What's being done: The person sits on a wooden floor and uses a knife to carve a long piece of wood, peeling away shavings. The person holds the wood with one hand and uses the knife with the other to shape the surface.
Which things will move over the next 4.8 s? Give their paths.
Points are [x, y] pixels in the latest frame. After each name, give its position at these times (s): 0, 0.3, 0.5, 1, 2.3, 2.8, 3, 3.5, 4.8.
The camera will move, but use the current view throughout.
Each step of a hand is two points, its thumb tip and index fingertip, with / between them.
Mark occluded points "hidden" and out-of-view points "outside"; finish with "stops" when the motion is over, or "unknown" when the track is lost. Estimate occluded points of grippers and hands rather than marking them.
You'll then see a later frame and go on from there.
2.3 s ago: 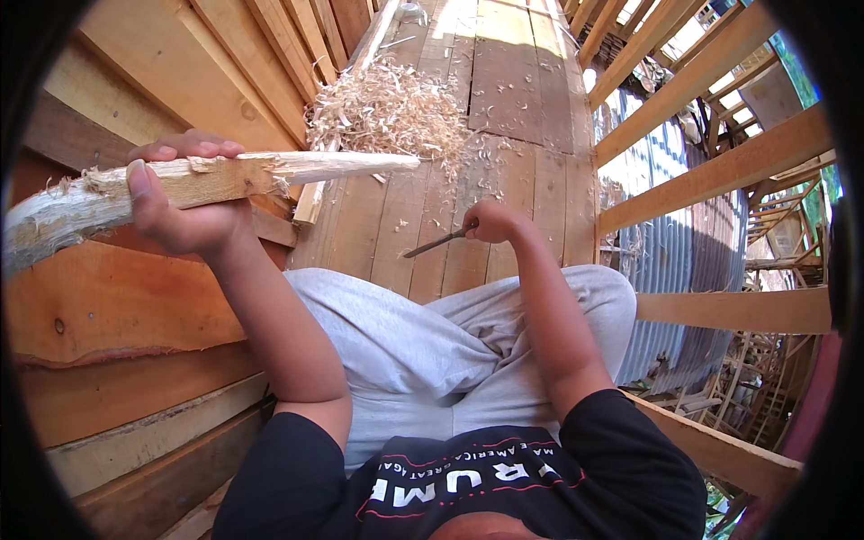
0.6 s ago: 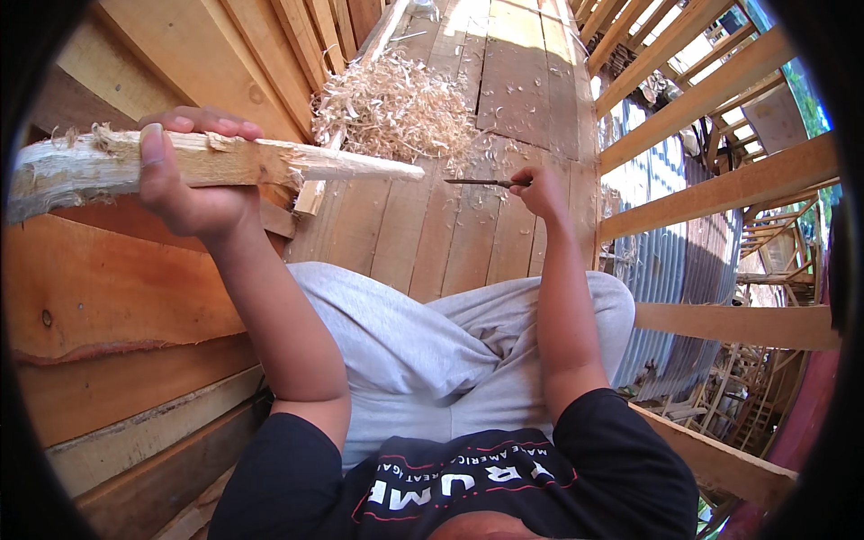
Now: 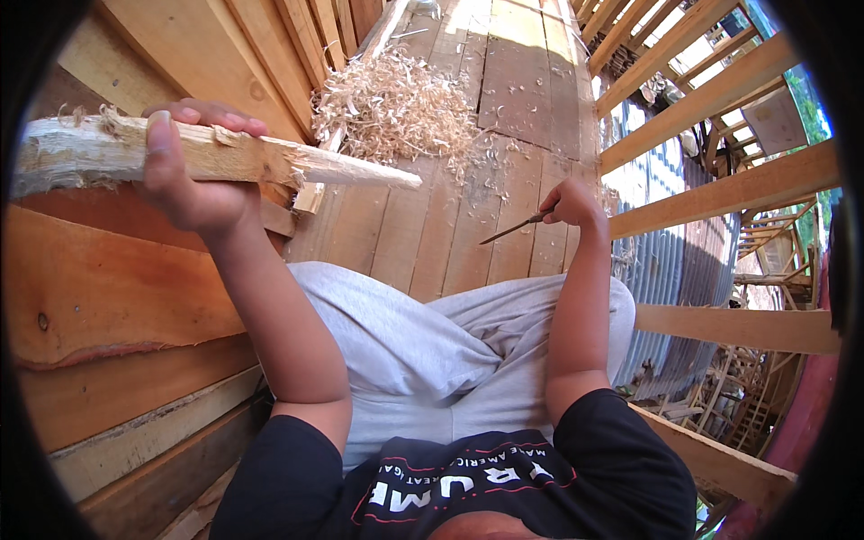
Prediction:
long tapered wooden stick: [205, 153] [210, 150] [214, 149] [217, 144] [206, 127] [207, 122] [227, 114] [245, 98] [229, 83]
dark-handled knife: [517, 227] [525, 189] [512, 222] [503, 163] [540, 197] [523, 148] [442, 176] [428, 162] [435, 164]
left hand: [154, 134]/[191, 114] [160, 127]/[198, 110] [162, 126]/[200, 109] [174, 120]/[211, 105] [214, 105]/[231, 103] [245, 101]/[258, 96] [270, 97]/[277, 93] [281, 85]/[294, 87] [292, 92]/[308, 86]
right hand: [549, 219]/[546, 208] [551, 196]/[552, 184] [542, 213]/[540, 202] [529, 179]/[532, 171] [572, 202]/[572, 193] [529, 162]/[528, 175] [449, 182]/[447, 202] [444, 188]/[446, 215] [445, 181]/[449, 210]

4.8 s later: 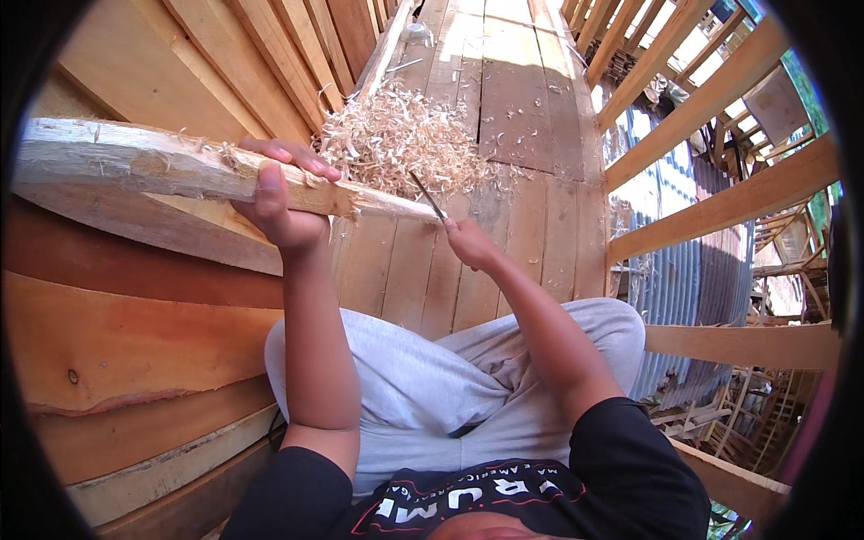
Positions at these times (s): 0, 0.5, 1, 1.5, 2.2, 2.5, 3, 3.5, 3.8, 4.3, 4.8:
long tapered wooden stick: [209, 169] [204, 171] [193, 153] [189, 141] [233, 169] [228, 149] [213, 150] [217, 158] [236, 163] [239, 161] [251, 158]
dark-handled knife: [432, 201] [428, 204] [433, 205] [433, 203] [418, 206] [438, 204] [421, 193] [421, 198] [405, 186] [410, 189] [415, 191]
left hand: [267, 172]/[285, 159] [262, 167]/[273, 159] [310, 155]/[306, 152] [328, 157]/[314, 148] [326, 174]/[315, 157] [328, 153]/[317, 142] [294, 143]/[297, 143] [266, 134]/[286, 150] [287, 131]/[288, 142] [282, 125]/[270, 140] [300, 122]/[290, 137]
right hand: [443, 218]/[450, 245] [443, 224]/[448, 247] [446, 219]/[452, 245] [444, 219]/[449, 239] [437, 227]/[443, 248] [452, 225]/[456, 251] [437, 211]/[439, 239] [435, 217]/[435, 237] [423, 215]/[425, 238] stops

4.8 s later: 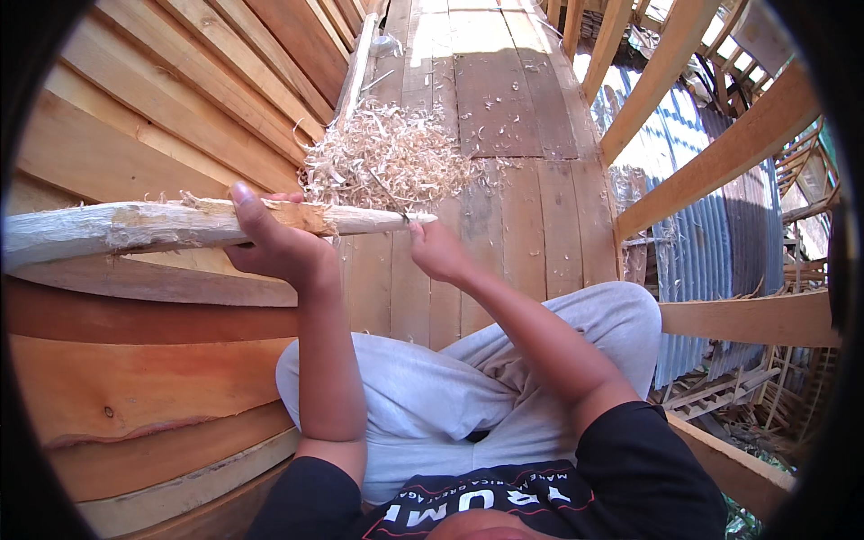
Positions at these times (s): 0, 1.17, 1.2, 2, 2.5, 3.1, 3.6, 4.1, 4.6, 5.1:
long tapered wooden stick: [213, 223] [209, 222] [213, 225] [214, 216] [188, 217] [165, 182] [164, 209] [188, 208] [199, 206] [209, 204]
dark-handled knife: [398, 207] [417, 220] [409, 220] [421, 213] [422, 215] [430, 220] [424, 226] [412, 213] [408, 209] [404, 213]
left hand: [240, 186]/[247, 193] [252, 192]/[268, 196] [251, 193]/[268, 197] [247, 193]/[262, 195] [255, 200]/[254, 194] [292, 195]/[284, 187] [250, 193]/[254, 185] [259, 192]/[260, 187] [236, 178]/[252, 185] [232, 170]/[238, 180]
right hand: [412, 224]/[420, 245] [421, 224]/[434, 250] [415, 225]/[428, 251] [433, 229]/[444, 246] [430, 230]/[445, 250] [440, 236]/[448, 251] [429, 234]/[444, 247] [423, 229]/[433, 252] [421, 228]/[431, 249] [413, 225]/[424, 247]

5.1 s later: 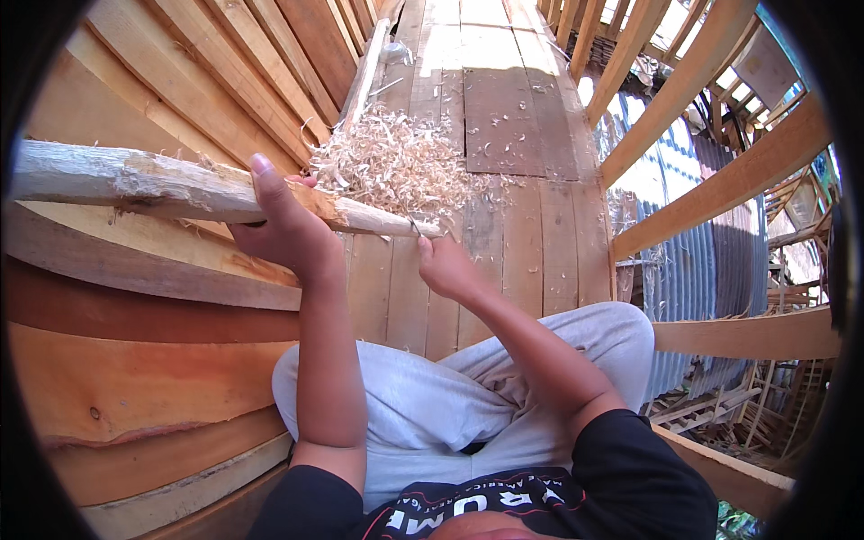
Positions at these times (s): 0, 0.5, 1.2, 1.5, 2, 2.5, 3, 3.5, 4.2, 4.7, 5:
long tapered wooden stick: [223, 193] [219, 204] [222, 197] [221, 204] [230, 202] [226, 203] [227, 200] [224, 204] [227, 220] [243, 232] [235, 256]
dark-handled knife: [412, 223] [394, 215] [400, 203] [382, 215] [394, 223] [396, 219] [402, 217] [421, 230] [407, 227] [414, 234] [411, 238]
left hand: [254, 159]/[255, 171] [244, 162]/[236, 176] [267, 165]/[259, 169] [246, 172]/[253, 177] [259, 173]/[276, 186] [254, 176]/[277, 190] [264, 176]/[286, 184] [257, 182]/[274, 185] [257, 211]/[272, 200] [276, 234]/[293, 207] [279, 264]/[286, 224]
right hand: [421, 235]/[428, 257] [410, 240]/[419, 262] [419, 234]/[426, 256] [405, 239]/[414, 262] [410, 239]/[420, 259] [417, 239]/[428, 259] [424, 240]/[438, 264] [437, 247]/[454, 268] [429, 250]/[447, 274] [432, 255]/[452, 281] [429, 254]/[445, 271]

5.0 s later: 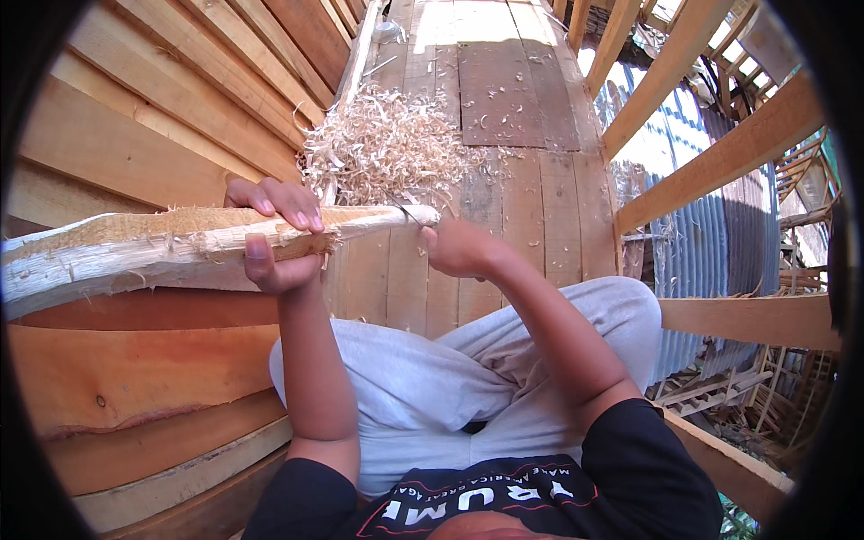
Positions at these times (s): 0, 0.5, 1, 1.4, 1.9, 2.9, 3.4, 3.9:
dark-handled knife: [406, 213] [406, 213] [414, 214] [399, 196] [413, 199] stops
left hand: [256, 243]/[266, 204] [248, 244]/[262, 203] [244, 250]/[265, 206] [233, 240]/[259, 202] [248, 238]/[273, 200] [236, 236]/[255, 199] [245, 242]/[262, 201] [232, 247]/[255, 204]
right hand: [425, 229]/[444, 246] [425, 231]/[446, 247] [428, 226]/[448, 242] [422, 217]/[443, 236] [427, 216]/[441, 226] [429, 216]/[449, 234] [428, 212]/[449, 237] [429, 221]/[451, 241]

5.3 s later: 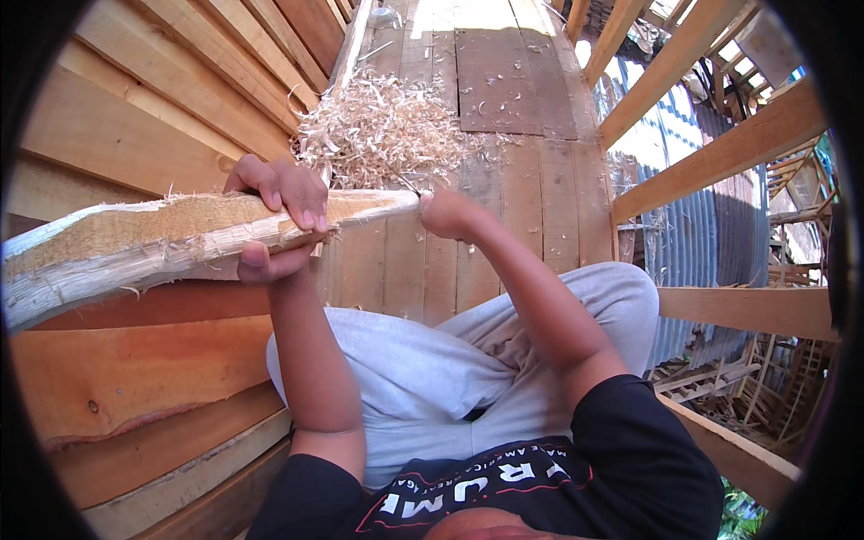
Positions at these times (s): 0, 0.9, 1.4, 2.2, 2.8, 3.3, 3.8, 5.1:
long tapered wooden stick: [216, 232] [232, 227] [212, 234] [183, 267] [174, 278] stops
dark-handled knife: [412, 188] [434, 197] [461, 173] [470, 215] [424, 214] [417, 246] [450, 211] [456, 246]
left hand: [251, 257]/[268, 199] [271, 259]/[286, 193] [198, 256]/[220, 200] [132, 317]/[154, 244] [118, 326]/[138, 259] [124, 322]/[143, 249] [116, 322]/[137, 253] [114, 313]/[136, 256]
right hand: [428, 213]/[440, 220] [436, 214]/[446, 223] [472, 183]/[481, 190] [496, 204]/[494, 190] [454, 211]/[448, 200] [441, 235]/[433, 228] [478, 202]/[472, 192] [481, 226]/[470, 216]

